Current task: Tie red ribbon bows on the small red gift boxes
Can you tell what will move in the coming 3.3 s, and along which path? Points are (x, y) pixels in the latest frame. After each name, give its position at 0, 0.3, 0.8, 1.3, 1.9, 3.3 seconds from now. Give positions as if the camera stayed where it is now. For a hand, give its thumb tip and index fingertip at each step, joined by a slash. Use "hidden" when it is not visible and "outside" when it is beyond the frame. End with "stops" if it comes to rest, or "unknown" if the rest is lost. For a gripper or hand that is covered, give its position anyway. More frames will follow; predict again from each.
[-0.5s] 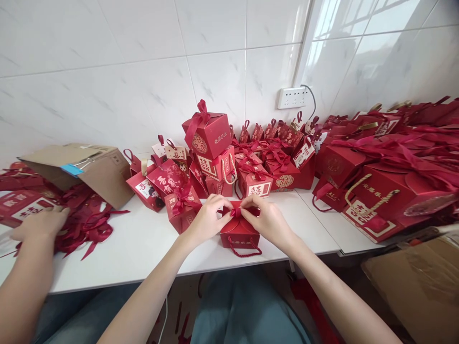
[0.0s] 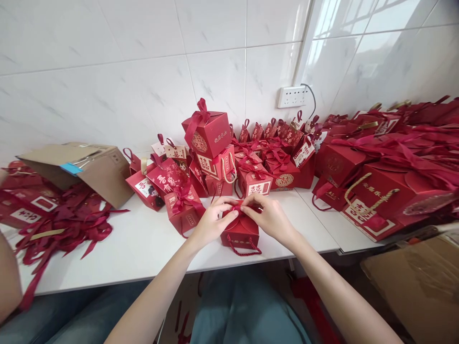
left hand: (239, 210)/(242, 217) (237, 207)/(240, 216) (235, 207)/(242, 217) (226, 211)/(228, 216) (225, 219)/(227, 223) (227, 216)/(223, 221)
right hand: (243, 207)/(243, 209) (246, 207)/(244, 209) (243, 213)/(242, 216) (261, 211)/(255, 217) (257, 213)/(253, 214) (247, 204)/(263, 220)

